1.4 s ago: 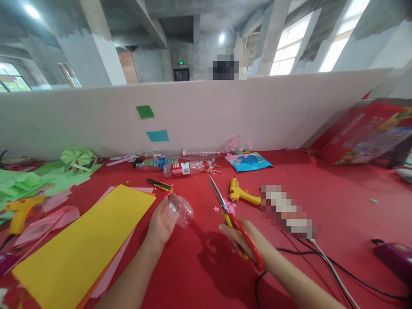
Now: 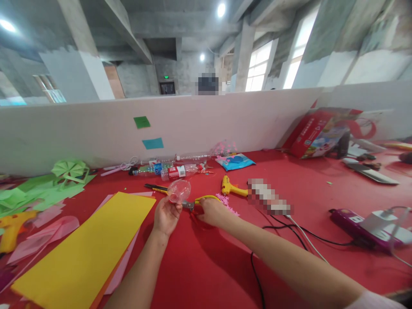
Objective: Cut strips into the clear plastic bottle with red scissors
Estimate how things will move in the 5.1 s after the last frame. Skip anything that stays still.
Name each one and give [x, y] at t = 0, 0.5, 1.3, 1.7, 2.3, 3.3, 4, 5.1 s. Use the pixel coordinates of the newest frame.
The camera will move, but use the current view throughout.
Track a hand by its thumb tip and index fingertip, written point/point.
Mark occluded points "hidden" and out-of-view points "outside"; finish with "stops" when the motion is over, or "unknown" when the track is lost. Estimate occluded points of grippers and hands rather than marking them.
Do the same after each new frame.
clear plastic bottle top with red cap: [179, 192] [186, 186] [202, 194] [201, 192] [202, 195] [206, 195] [209, 195] [206, 194]
red and yellow handled scissors: [195, 206] [188, 199] stops
left hand: [172, 196]/[172, 197] [179, 198]/[179, 197] [205, 210]/[205, 202] [204, 207]/[207, 202] [208, 210]/[206, 201] [210, 209]/[208, 207] [210, 208]/[208, 210] [207, 208]/[208, 207]
right hand: [198, 213]/[198, 206] [190, 213]/[191, 208] [209, 208]/[209, 211] [213, 208]/[207, 206] [215, 209]/[210, 206] [214, 210]/[208, 203] [214, 209]/[212, 211] [218, 206]/[211, 205]

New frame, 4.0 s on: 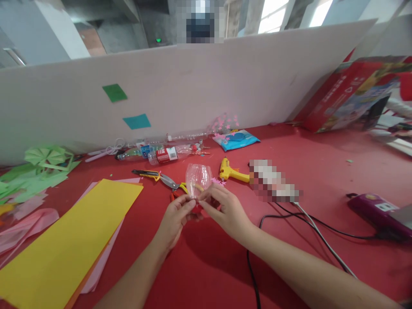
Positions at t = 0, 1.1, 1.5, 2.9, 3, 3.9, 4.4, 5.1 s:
right hand: [203, 200]/[200, 204] [207, 198]/[199, 197] [205, 197]/[198, 194] [204, 202]/[199, 207] [204, 204]/[197, 209] [204, 199]/[199, 200] [203, 203]/[198, 208] [203, 205]/[197, 210]

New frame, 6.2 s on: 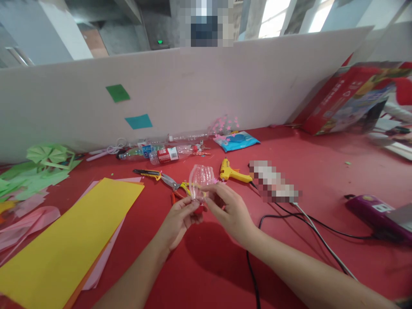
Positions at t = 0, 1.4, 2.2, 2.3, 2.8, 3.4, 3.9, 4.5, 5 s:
right hand: [208, 198]/[200, 193] [210, 195]/[205, 196] [209, 197]/[202, 196] [207, 198]/[203, 199] [205, 201]/[203, 204] [204, 204]/[200, 209] [205, 206]/[198, 210] [211, 196]/[203, 195] [209, 198]/[202, 190]

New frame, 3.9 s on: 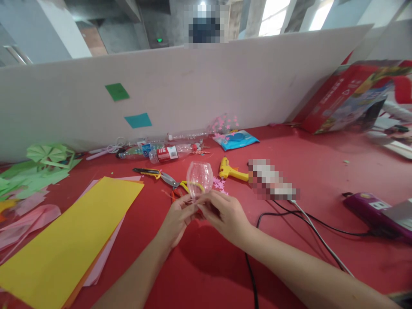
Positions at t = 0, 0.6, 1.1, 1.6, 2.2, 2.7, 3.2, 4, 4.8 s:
right hand: [203, 204]/[197, 208] [210, 194]/[202, 193] [208, 196]/[201, 189] [205, 195]/[202, 190] [209, 192]/[206, 195] [203, 199]/[200, 201] [204, 204]/[198, 208] [210, 197]/[200, 194] [207, 195]/[200, 192]

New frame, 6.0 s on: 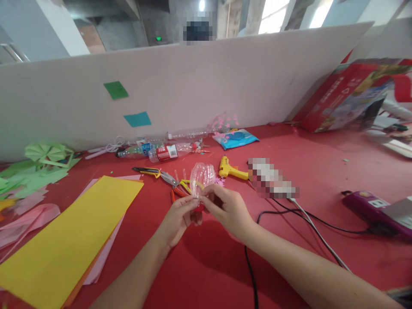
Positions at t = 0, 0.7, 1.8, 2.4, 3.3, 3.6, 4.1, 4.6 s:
right hand: [204, 198]/[202, 202] [204, 202]/[197, 208] [206, 196]/[199, 193] [205, 202]/[199, 206] [208, 196]/[202, 196] [208, 193]/[201, 191] stops

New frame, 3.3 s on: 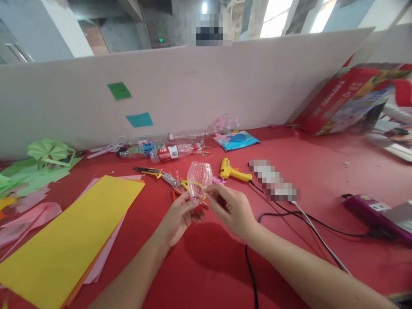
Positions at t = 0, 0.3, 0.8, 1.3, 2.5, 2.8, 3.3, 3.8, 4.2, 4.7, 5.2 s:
right hand: [209, 197]/[203, 197] [210, 194]/[203, 192] [209, 194]/[205, 193] [208, 195]/[203, 192] [204, 200]/[203, 202] [208, 200]/[203, 203] [205, 202]/[201, 210] [208, 202]/[200, 199] [210, 195]/[203, 191] [208, 195]/[203, 190] [206, 196]/[205, 198]

